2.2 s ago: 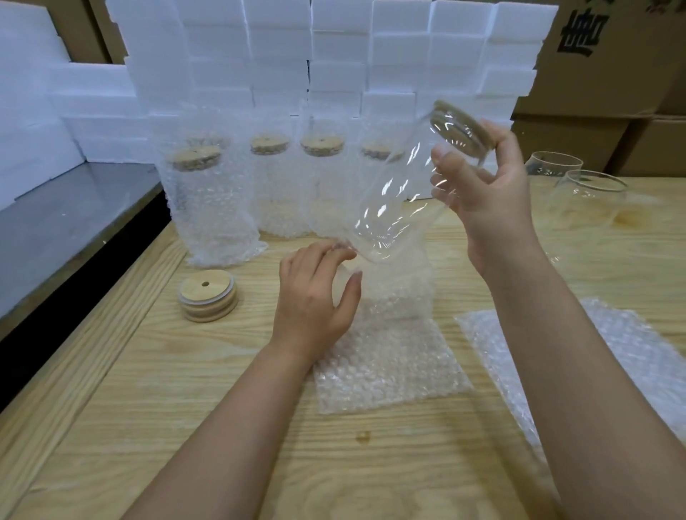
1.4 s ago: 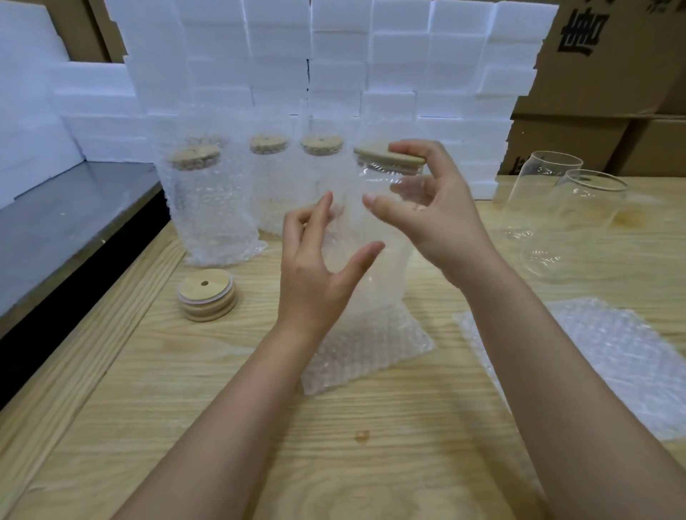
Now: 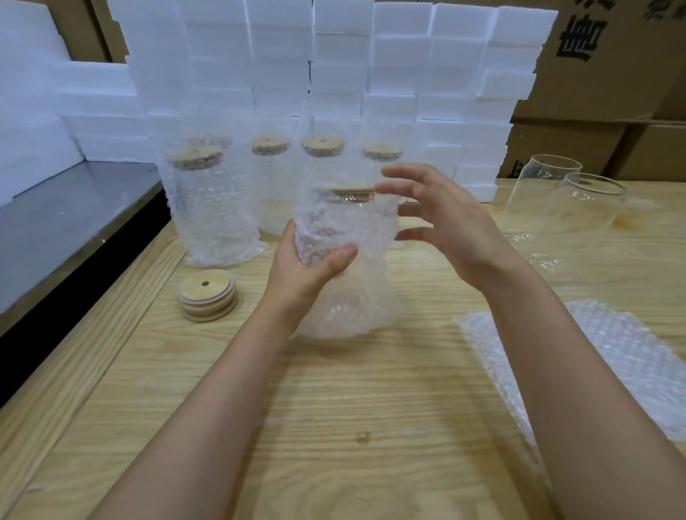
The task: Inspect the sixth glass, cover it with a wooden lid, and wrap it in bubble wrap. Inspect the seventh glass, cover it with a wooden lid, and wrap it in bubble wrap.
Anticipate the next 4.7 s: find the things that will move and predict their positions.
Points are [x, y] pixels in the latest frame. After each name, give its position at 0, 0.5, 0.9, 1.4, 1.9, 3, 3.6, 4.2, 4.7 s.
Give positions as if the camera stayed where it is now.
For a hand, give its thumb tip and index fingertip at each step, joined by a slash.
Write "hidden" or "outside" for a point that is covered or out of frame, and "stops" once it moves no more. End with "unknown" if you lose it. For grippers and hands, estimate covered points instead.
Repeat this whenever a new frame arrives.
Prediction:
clear glass with wooden lid: [349, 252] [349, 260] [344, 238] [356, 232] [352, 246] [308, 218] [277, 201] stops
bubble wrap bag: [347, 263] [351, 252] [344, 225] [356, 218] [353, 224] [309, 204] [279, 189] stops
left hand: [355, 254]/[333, 224] [357, 258]/[339, 221] [357, 232]/[322, 201] [329, 268]/[334, 246] [308, 259]/[283, 247] [276, 238]/[274, 220] [262, 238]/[268, 228] [275, 246]/[282, 237] [284, 249]/[296, 245]
right hand: [406, 187]/[381, 172] [417, 169]/[426, 138] [332, 278]/[343, 220] [341, 268]/[361, 214] [313, 281]/[374, 223] [285, 251]/[343, 227] [275, 235]/[308, 216] [566, 192]/[680, 207] [536, 217]/[600, 217]

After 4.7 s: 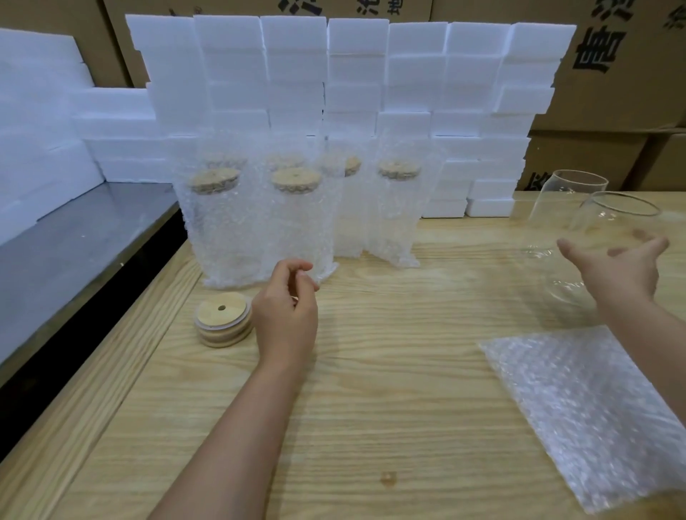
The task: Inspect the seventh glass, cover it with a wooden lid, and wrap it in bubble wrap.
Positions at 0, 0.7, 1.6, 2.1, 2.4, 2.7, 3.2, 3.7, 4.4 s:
clear drinking glass: [600, 247] [381, 289] [375, 288] [389, 302] [388, 302] [382, 294] [366, 291] [379, 298] [376, 292]
left hand: [301, 273]/[313, 269] [403, 306]/[355, 246] [392, 316]/[357, 245] [385, 316]/[376, 259] [386, 314]/[376, 258] [377, 317]/[370, 257] [393, 313]/[353, 250] [385, 317]/[364, 255] [386, 320]/[362, 250]
right hand: [562, 235]/[631, 235] [344, 292]/[406, 242] [369, 321]/[393, 248] [357, 287]/[405, 269] [378, 279]/[405, 269] [339, 312]/[390, 261] [367, 321]/[379, 253] [399, 271]/[399, 274] [344, 321]/[387, 255]

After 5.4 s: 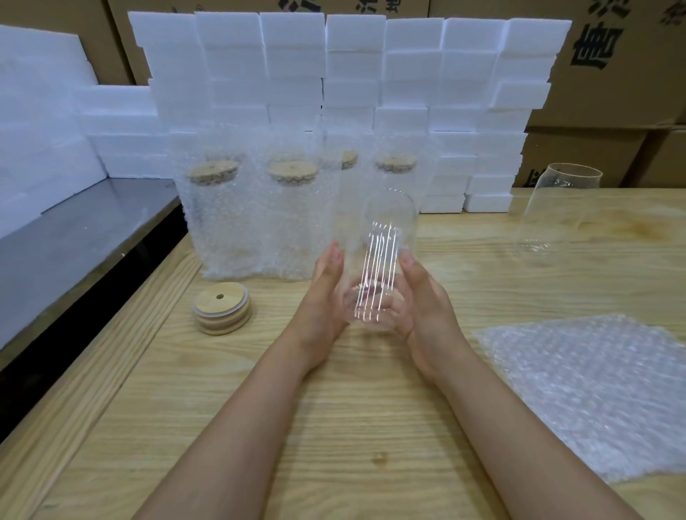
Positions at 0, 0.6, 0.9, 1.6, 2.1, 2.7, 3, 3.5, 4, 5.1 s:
clear drinking glass: [379, 261] [384, 291] [380, 290] [379, 288] [367, 281] [359, 283] [375, 293] [372, 282] [368, 284] [375, 286]
left hand: [359, 242]/[355, 240] [367, 255]/[345, 248] [357, 254]/[345, 249] [353, 252]/[340, 256] [334, 248]/[380, 271] [329, 248]/[381, 259] [351, 248]/[341, 234] [344, 246]/[389, 258] [344, 245]/[388, 262] [351, 238]/[361, 233]
right hand: [391, 249]/[377, 249] [417, 253]/[401, 251] [369, 274]/[383, 246] [350, 276]/[384, 242] [357, 322]/[376, 236] [380, 272]/[372, 245] [355, 279]/[391, 257] [352, 275]/[387, 251] [407, 254]/[389, 259] [430, 247]/[398, 243]

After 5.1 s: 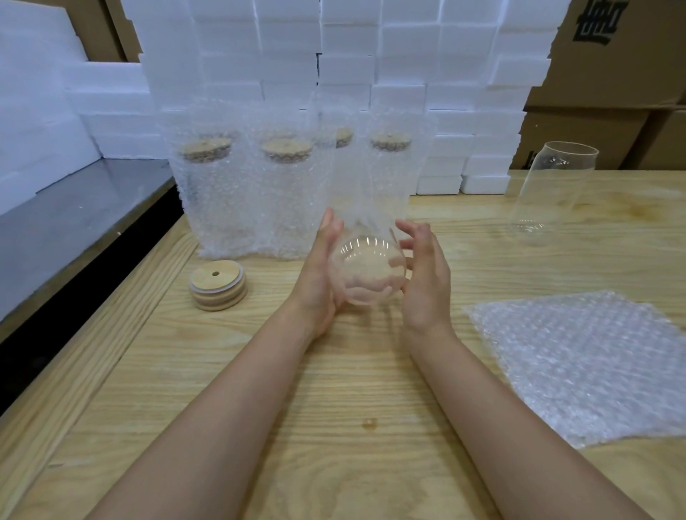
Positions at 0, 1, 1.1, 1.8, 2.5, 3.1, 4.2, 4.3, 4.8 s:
clear drinking glass: [368, 263] [368, 241] [367, 241] [363, 238] [376, 234] [368, 230] [368, 224] [370, 224] [377, 222]
left hand: [344, 214]/[355, 211] [344, 228]/[374, 235] [346, 227]/[371, 233] [354, 236]/[346, 225] [359, 233]/[371, 243] [368, 247]/[344, 230] [354, 222]/[350, 227] [355, 226]/[347, 225] [336, 228]/[354, 231]
right hand: [421, 223]/[391, 219] [396, 240]/[374, 232] [397, 240]/[372, 231] [350, 250]/[382, 225] [399, 232]/[370, 232] [359, 240]/[393, 226] [386, 228]/[393, 215] [364, 241]/[392, 215] [393, 232]/[380, 230]

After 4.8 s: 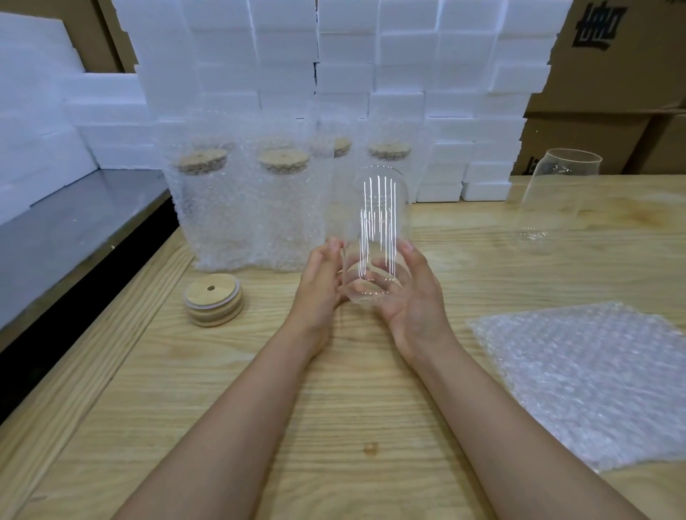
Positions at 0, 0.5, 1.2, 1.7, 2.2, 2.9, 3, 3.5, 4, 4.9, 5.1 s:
clear drinking glass: [376, 234] [365, 242] [365, 239] [365, 240] [368, 238] [378, 255] [376, 261] [380, 255] [378, 242] [363, 246] [375, 247]
left hand: [335, 240]/[353, 242] [337, 237]/[361, 246] [330, 234]/[342, 240] [359, 252]/[365, 252] [373, 266]/[343, 227] [370, 287]/[357, 221] [371, 284]/[355, 224] [363, 287]/[350, 220] [392, 289]/[357, 227] [380, 289]/[347, 235] [384, 285]/[357, 223]
right hand: [393, 245]/[379, 242] [393, 247]/[369, 246] [362, 253]/[382, 239] [391, 249]/[382, 235] [383, 247]/[378, 226] [342, 303]/[374, 232] [339, 305]/[373, 233] [352, 297]/[376, 232] [345, 288]/[392, 212] [339, 290]/[384, 213] [345, 290]/[385, 223]

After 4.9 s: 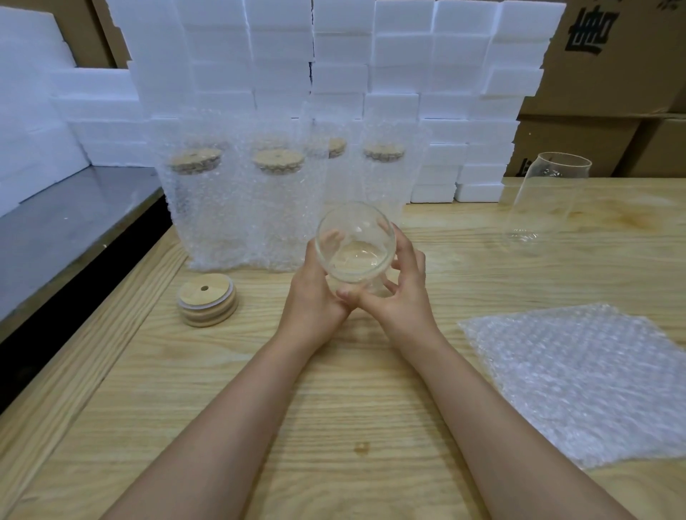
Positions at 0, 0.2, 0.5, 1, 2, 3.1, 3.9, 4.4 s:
clear drinking glass: [357, 248] [368, 248] [371, 258] [372, 252] [357, 265] [363, 260] stops
round wooden lid: [205, 289] [205, 289] [205, 289] [205, 289] [205, 289] [204, 286] [327, 152] [367, 199]
left hand: [373, 290]/[341, 236] [377, 286]/[350, 225] [353, 289]/[343, 223] [351, 285]/[337, 220] [358, 274]/[328, 223] [242, 291]/[221, 274] [310, 130]/[322, 115] [351, 180]/[373, 180]
right hand: [332, 291]/[377, 215] [339, 291]/[379, 225] [340, 303]/[380, 238] [341, 297]/[375, 234] [332, 301]/[367, 234] [339, 281]/[374, 230] stops

